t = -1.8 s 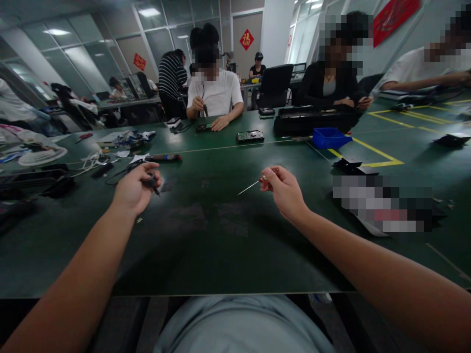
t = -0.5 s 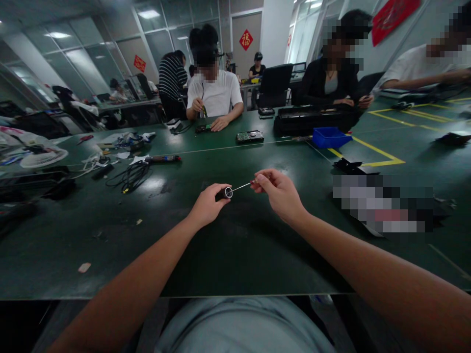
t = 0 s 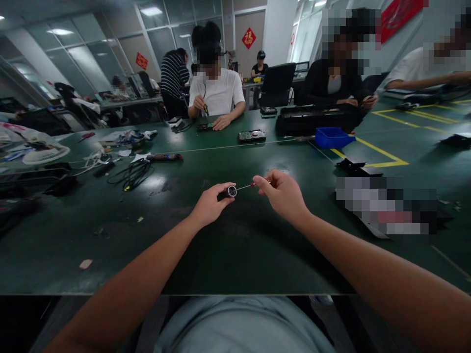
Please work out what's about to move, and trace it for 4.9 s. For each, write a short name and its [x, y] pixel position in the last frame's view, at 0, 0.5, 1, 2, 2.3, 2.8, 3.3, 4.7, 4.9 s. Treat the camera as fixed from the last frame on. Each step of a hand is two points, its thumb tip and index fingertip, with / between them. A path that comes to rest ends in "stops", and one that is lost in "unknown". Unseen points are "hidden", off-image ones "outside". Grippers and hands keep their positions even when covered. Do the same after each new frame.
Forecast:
right hand: [254, 178]/[260, 187] [255, 178]/[253, 187] [257, 180]/[251, 183] [265, 168]/[263, 176] [260, 175]/[257, 180] [258, 180]/[256, 183] [255, 184]/[253, 184] [257, 180]/[256, 182] [255, 180]/[255, 184]

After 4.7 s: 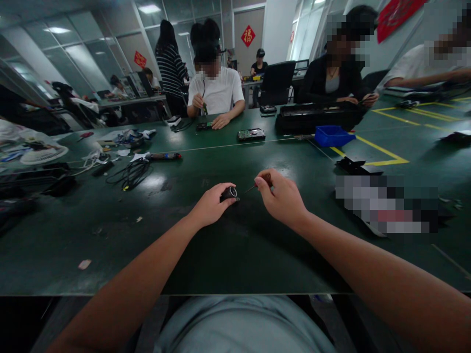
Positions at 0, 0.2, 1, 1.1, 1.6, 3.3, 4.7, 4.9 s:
black cylindrical connector with silver ring: [229, 193] [226, 189] [231, 199] [231, 200] [218, 193] hidden [24, 219] [42, 206]
left hand: [234, 199]/[236, 186] [230, 194]/[232, 182] [236, 203]/[235, 197] [237, 203]/[235, 199] [229, 192]/[230, 193] unknown

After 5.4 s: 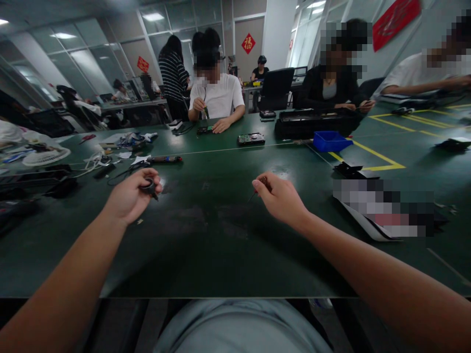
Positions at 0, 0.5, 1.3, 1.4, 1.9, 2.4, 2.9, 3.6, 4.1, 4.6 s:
black cylindrical connector with silver ring: [149, 188] [222, 189] [230, 198] stops
left hand: [151, 183]/[154, 175] [224, 192]/[233, 184] [233, 202]/[240, 191] stops
right hand: [255, 181]/[255, 188] [257, 183]/[257, 187] [261, 183]/[258, 183] [263, 182]/[260, 182] [260, 184]/[256, 182] [259, 180]/[259, 183] [256, 189]/[254, 187] [260, 184]/[253, 190] [262, 178]/[258, 182] [269, 171]/[266, 178]

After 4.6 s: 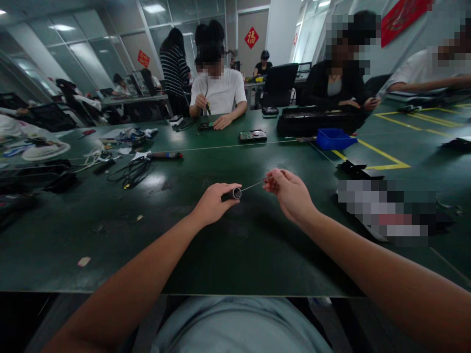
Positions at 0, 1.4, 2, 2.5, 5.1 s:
black cylindrical connector with silver ring: [233, 195] [224, 189] [231, 205] [221, 195] [26, 212]
left hand: [237, 201]/[242, 187] [235, 190]/[232, 188] [236, 208]/[239, 204] [229, 195]/[233, 196] [32, 207]/[29, 202]
right hand: [271, 168]/[267, 176] [260, 179]/[258, 183] stops

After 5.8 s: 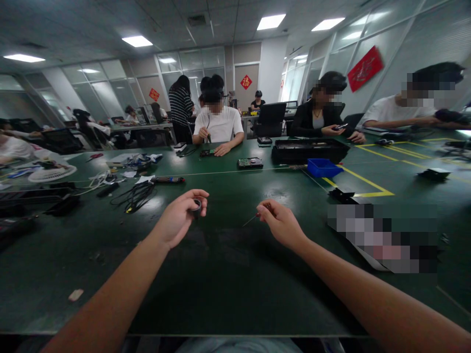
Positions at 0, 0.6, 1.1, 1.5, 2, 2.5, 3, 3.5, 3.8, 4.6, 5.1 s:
black cylindrical connector with silver ring: [196, 206] [235, 226] [231, 221] stops
left hand: [198, 207]/[206, 197] [237, 230]/[245, 224] [237, 226]/[240, 215] stops
right hand: [259, 207]/[257, 211] [263, 203]/[261, 213] [260, 207]/[257, 207] [260, 209]/[256, 208] [257, 209]/[259, 216] [261, 208]/[257, 216] [259, 208]/[256, 217] [261, 208]/[254, 214] [259, 210]/[256, 206] [265, 199]/[260, 206] [267, 198]/[264, 204]

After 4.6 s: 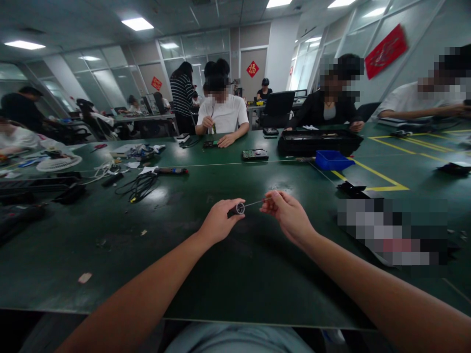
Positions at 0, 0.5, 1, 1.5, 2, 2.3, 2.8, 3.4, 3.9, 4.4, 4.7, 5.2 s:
right hand: [271, 190]/[265, 197] [272, 189]/[269, 195] [269, 192]/[266, 197] [263, 198]/[265, 207] [265, 199]/[260, 203] [265, 201]/[258, 203] [267, 196]/[263, 199] [276, 189]/[271, 196] [269, 195]/[266, 200] [270, 193]/[267, 199] [264, 195]/[267, 204] [267, 198]/[263, 204]

